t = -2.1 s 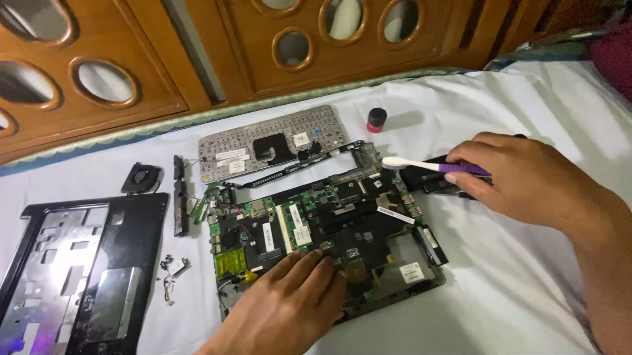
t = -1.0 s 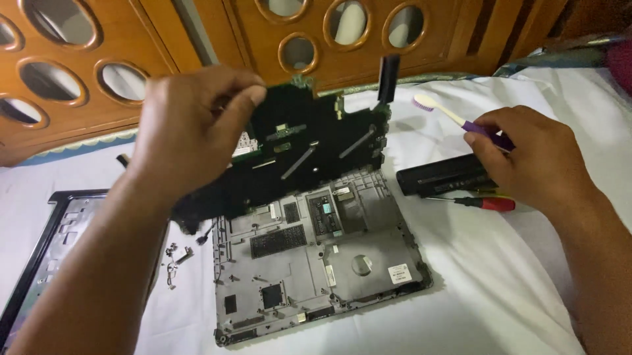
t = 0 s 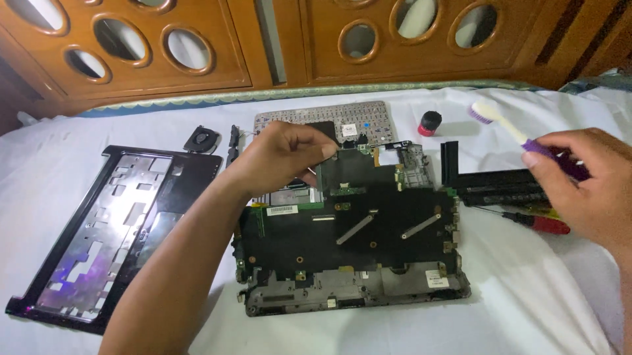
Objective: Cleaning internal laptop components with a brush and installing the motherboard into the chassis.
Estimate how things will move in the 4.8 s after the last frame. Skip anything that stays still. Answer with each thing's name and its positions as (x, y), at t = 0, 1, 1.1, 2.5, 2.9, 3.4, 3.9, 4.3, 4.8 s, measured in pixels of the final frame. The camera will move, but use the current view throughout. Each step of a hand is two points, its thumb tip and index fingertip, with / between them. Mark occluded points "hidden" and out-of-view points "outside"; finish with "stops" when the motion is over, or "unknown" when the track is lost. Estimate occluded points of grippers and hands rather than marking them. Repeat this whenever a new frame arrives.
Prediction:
purple and white toothbrush: (530, 146) (402, 175) (429, 159) (366, 117) (435, 146) (512, 217) (521, 226) (511, 235) (500, 227)
left hand: (333, 150)/(341, 158) (332, 145)/(341, 152) (331, 148)/(340, 152) (334, 150)/(342, 156) (335, 151)/(344, 152) (335, 158)/(343, 154) (336, 163)/(344, 156) (336, 170)/(341, 155) (341, 182)/(341, 164)
right hand: (531, 151)/(538, 144) (424, 189)/(407, 166) (446, 174)/(436, 153) (365, 150)/(360, 140) (444, 153)/(432, 137) (529, 226)/(510, 215) (539, 237)/(520, 222) (528, 245)/(508, 234) (517, 234)/(498, 227)

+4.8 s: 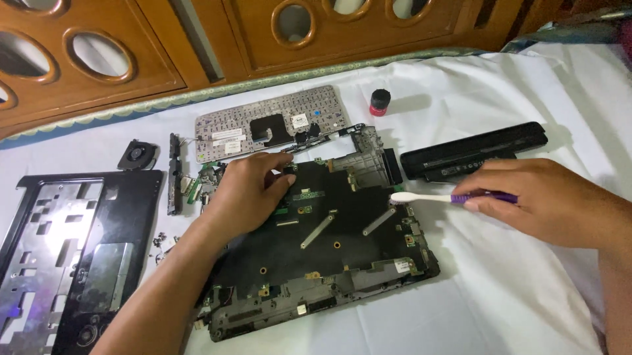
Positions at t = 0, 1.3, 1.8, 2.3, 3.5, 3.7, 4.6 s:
purple and white toothbrush: (456, 198) (442, 242) (408, 254) (416, 188) (368, 175) (363, 189) (378, 213)
left hand: (291, 179)/(290, 159) (352, 331)/(343, 283) (349, 328)/(335, 285) (343, 324)/(333, 288) (329, 315)/(334, 287) (328, 315)/(334, 287) (330, 312)/(330, 275)
right hand: (472, 202)/(454, 197) (458, 246)/(441, 239) (426, 259)/(410, 252) (433, 197)/(417, 182) (379, 183)/(368, 169) (374, 198)/(362, 186) (389, 218)/(376, 211)

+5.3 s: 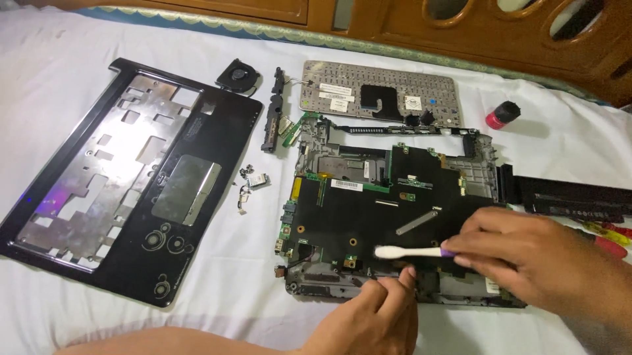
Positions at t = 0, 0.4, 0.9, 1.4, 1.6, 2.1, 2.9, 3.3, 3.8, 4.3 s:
purple and white toothbrush: (446, 252) (466, 264) (370, 260) (294, 237) (250, 263) (237, 253) (253, 199) (281, 195) (306, 210) (250, 271)
left hand: (406, 305)/(413, 275) (403, 319)/(399, 300) (398, 317)/(394, 300) (385, 318)/(390, 297) (386, 309)/(391, 299) (386, 300)/(390, 293) (382, 289)/(378, 284) (385, 295)/(378, 285) stops
right hand: (465, 262)/(444, 249) (492, 269)/(468, 258) (421, 263)/(400, 256) (388, 234)/(367, 219) (367, 249)/(351, 240) (365, 240)/(347, 227) (368, 194)/(359, 184) (381, 194)/(368, 179) (393, 209)/(381, 189) (378, 252)/(357, 247)

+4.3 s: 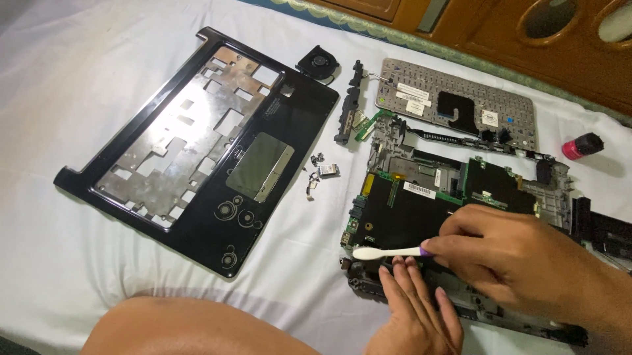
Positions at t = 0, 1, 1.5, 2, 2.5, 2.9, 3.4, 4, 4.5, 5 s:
purple and white toothbrush: (424, 251) outside outside outside stops
black and green laptop motherboard: (444, 219) (444, 219) (444, 219) (452, 232) (478, 226) (518, 199) outside (569, 206) (480, 207) (472, 206)
left hand: (441, 308)/(436, 291) (450, 303)/(451, 283) (405, 271)/(420, 223) (397, 260)/(414, 229) (448, 265)/(462, 248) (504, 205)/(539, 202) outside/(609, 127) (437, 138)/(418, 72) (387, 198)/(384, 191) (387, 202)/(388, 191)
right hand: (449, 259)/(425, 250) outside outside (573, 287)/(575, 251) (610, 273)/(589, 249) (622, 293)/(629, 235) outside outside outside (619, 233)/(601, 239)

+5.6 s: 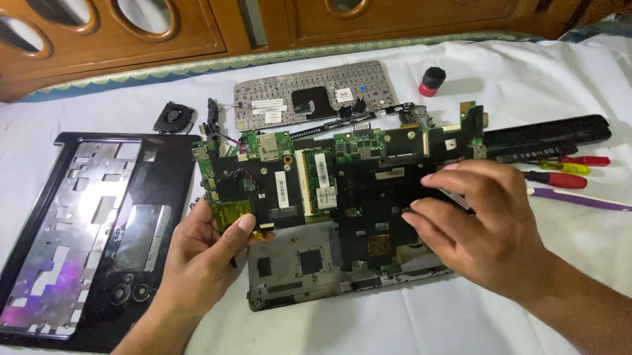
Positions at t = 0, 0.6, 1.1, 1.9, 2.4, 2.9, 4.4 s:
right hand: (403, 213)/(420, 205) (398, 213)/(406, 207) (388, 229)/(386, 225) (372, 212)/(379, 206) (362, 210)/(366, 181) (396, 154)/(400, 100) (430, 151)/(429, 121)

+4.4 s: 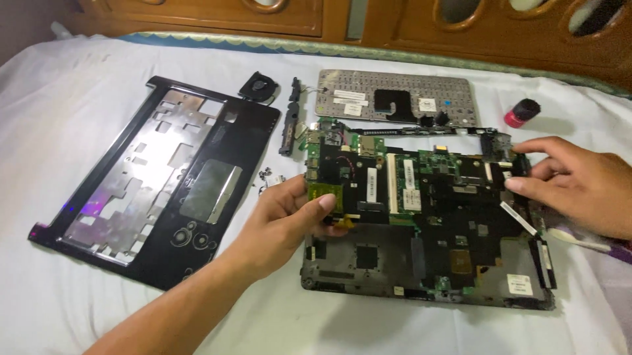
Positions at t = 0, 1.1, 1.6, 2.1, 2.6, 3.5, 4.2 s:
black and green laptop motherboard: (430, 192) (438, 164) (436, 164) (435, 164) (432, 164) (421, 184) (414, 207)
left hand: (330, 199)/(344, 195) (301, 181)/(316, 168) (302, 179)/(313, 182) (306, 181)/(319, 160) (298, 176)/(302, 172) (254, 171)/(282, 139) (305, 196)/(313, 165)
right hand: (511, 183)/(514, 154) (581, 148)/outside (570, 147)/(625, 83) (570, 146)/(631, 85) (600, 155)/(628, 87) (623, 249)/(597, 229) (543, 247)/(541, 244)

